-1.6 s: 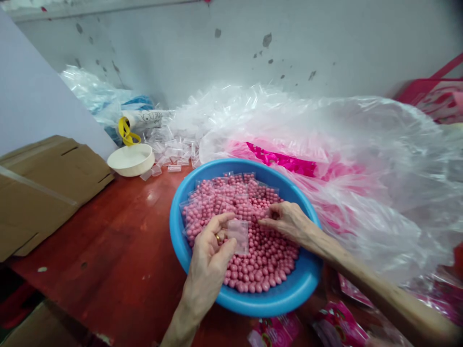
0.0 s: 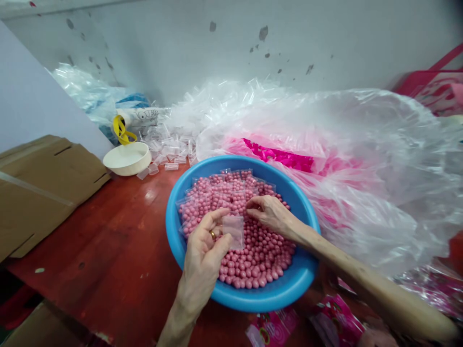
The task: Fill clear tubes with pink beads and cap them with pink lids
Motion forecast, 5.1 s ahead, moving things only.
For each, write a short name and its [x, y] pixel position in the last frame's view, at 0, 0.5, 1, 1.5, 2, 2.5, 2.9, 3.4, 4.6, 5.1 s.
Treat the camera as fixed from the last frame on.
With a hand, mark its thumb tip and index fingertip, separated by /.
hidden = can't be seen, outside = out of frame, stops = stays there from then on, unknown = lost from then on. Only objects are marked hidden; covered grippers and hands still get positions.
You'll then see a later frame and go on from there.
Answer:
clear plastic tube with pink beads: [232, 232] [232, 232] [232, 232] [234, 230] [238, 239] [241, 247] [251, 241] hidden [246, 240] [245, 244]
left hand: [232, 232]/[229, 211] [233, 232]/[229, 212] [232, 232]/[228, 211] [235, 232]/[227, 209] [226, 231]/[225, 217] [225, 229]/[226, 219] [224, 228]/[224, 219] [224, 228]/[225, 221] [246, 251]/[245, 227] [248, 256]/[246, 226]
right hand: [251, 209]/[247, 215] [244, 203]/[236, 208] [261, 201]/[259, 209] [237, 230]/[232, 219] [268, 240]/[253, 241] [241, 256]/[245, 255] [254, 245]/[259, 243] [245, 267]/[227, 267] [248, 247]/[251, 246] [250, 242]/[247, 243]

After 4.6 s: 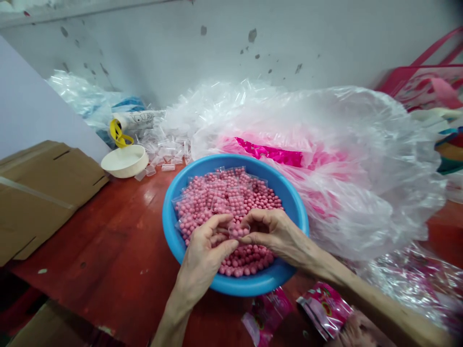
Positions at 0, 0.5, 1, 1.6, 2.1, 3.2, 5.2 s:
clear plastic tube with pink beads: [237, 231] [236, 235] [241, 237] [239, 240] [238, 243] [237, 236] hidden
left hand: [237, 241]/[236, 219] [238, 245]/[237, 218] [224, 228]/[223, 216] [218, 224]/[217, 215] [211, 221]/[208, 215] [241, 238]/[238, 235] unknown
right hand: [239, 237]/[242, 236] [239, 231]/[238, 234] [241, 228]/[242, 234] [229, 247]/[230, 260] [239, 235]/[236, 239] [275, 227]/[260, 216] [270, 162]/[267, 159]

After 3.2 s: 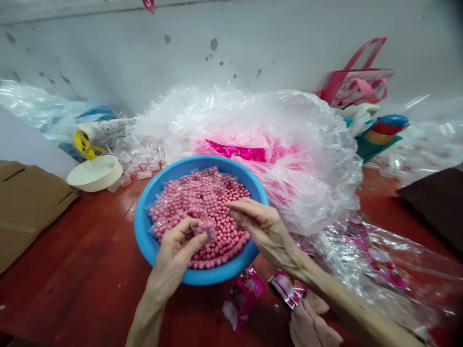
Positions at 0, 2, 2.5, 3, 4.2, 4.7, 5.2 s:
clear plastic tube with pink beads: [205, 230] hidden hidden [212, 234] [210, 232] [213, 237] [218, 233]
bunch of bright pink lids: hidden [246, 157] [249, 154] [254, 150] [226, 212] [217, 212] [217, 212]
bright pink lid: hidden hidden hidden hidden hidden [234, 191] [223, 206]
right hand: [235, 217]/[222, 209] [241, 160]/[239, 158] unknown

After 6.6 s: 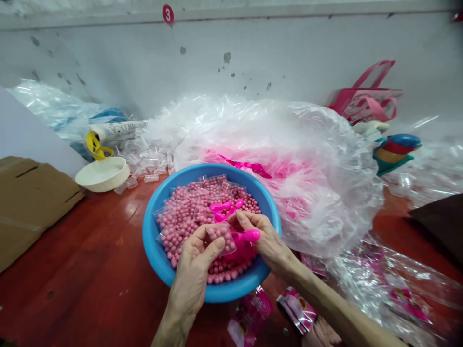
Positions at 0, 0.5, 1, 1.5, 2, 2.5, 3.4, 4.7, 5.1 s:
clear plastic tube with pink beads: [221, 238] [217, 235] [225, 243] [228, 246] [231, 251] [232, 254] [225, 255] [230, 261] [226, 258]
bright pink lid: [248, 236] [233, 246] [234, 223] [233, 228] [236, 232] [236, 238] [227, 239] [227, 240] [221, 236]
left hand: [227, 236]/[227, 229] [223, 236]/[218, 235] [229, 244]/[230, 233] [232, 243]/[231, 238] [233, 247]/[233, 241] [235, 247]/[236, 246] [226, 245]/[228, 228] [225, 245]/[226, 224] [222, 240]/[224, 226]
right hand: [235, 212]/[229, 225] [231, 252]/[232, 249] [243, 223]/[239, 222] [239, 230]/[235, 224] [246, 238]/[236, 231] [246, 241]/[238, 248] [224, 257]/[222, 245] [219, 263]/[221, 237] [211, 262]/[213, 236]

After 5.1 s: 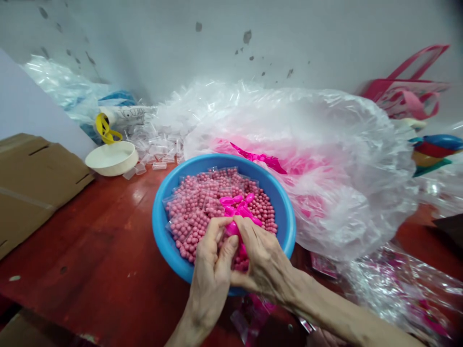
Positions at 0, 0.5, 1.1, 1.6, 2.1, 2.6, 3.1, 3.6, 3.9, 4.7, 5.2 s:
clear plastic tube with pink beads: [239, 252] [269, 213] [262, 210] stops
clear plastic tube with pink beads: hidden hidden [183, 230] [197, 226] [215, 222] [216, 232] [216, 237] [217, 232] [220, 235] [225, 244] [223, 246]
bright pink lid: [233, 229] [269, 201] [260, 200] stops
bright pink lid: hidden [224, 247] [226, 249] [236, 221] [234, 222] [223, 223] [220, 223] [224, 219] [226, 223] [231, 232] [228, 233]
left hand: [237, 234]/[238, 219] [194, 226]/[197, 219] [179, 224]/[183, 218] [186, 230]/[192, 228] [222, 234]/[218, 208] [219, 236]/[214, 205] [223, 235]/[210, 210] [237, 235]/[237, 237] [236, 237]/[227, 248] [243, 247]/[234, 260] [240, 244]/[234, 257]
right hand: [224, 255]/[228, 228] [266, 218]/[267, 188] [237, 257]/[225, 238] [234, 223]/[233, 227] [240, 220]/[231, 231] [233, 222]/[219, 221] [215, 248]/[218, 229] [222, 244]/[215, 212] [226, 248]/[219, 215] [238, 232]/[233, 247] [242, 241]/[221, 222]

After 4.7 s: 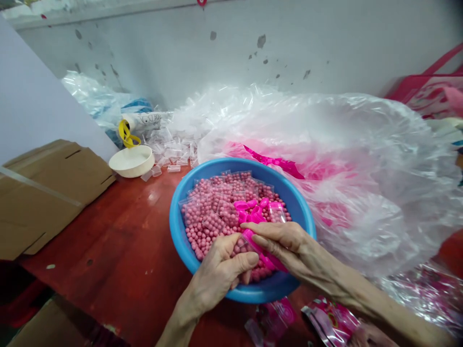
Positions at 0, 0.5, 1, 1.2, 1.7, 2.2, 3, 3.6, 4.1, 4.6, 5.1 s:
clear plastic tube with pink beads: [242, 250] [240, 252] [241, 248] [238, 247] [239, 244] [238, 250] [261, 222] [265, 256] [280, 219] [277, 216] hidden
bright pink lid: [249, 238] [246, 240] [240, 231] [238, 230] [242, 226] [237, 231] [269, 209] [264, 235] [285, 207] [276, 206] hidden
bright pink lid: hidden hidden hidden hidden hidden hidden hidden hidden [244, 241] [243, 242] [251, 233]
left hand: [260, 254]/[251, 267] [258, 251]/[251, 263] [248, 238]/[245, 253] [245, 236]/[244, 251] [249, 238]/[253, 231] [237, 232]/[240, 219] [228, 224]/[224, 206] [268, 248]/[274, 233] [212, 219]/[213, 210] [216, 228]/[221, 221] [234, 231]/[241, 221]
right hand: [256, 239]/[250, 253] [259, 247]/[238, 227] [230, 255]/[239, 240] [230, 255]/[238, 243] [251, 236]/[245, 223] [238, 253]/[236, 234] [256, 234]/[270, 221] [258, 261]/[267, 250] [275, 225]/[283, 208] [247, 225]/[240, 221] [244, 242]/[248, 230]

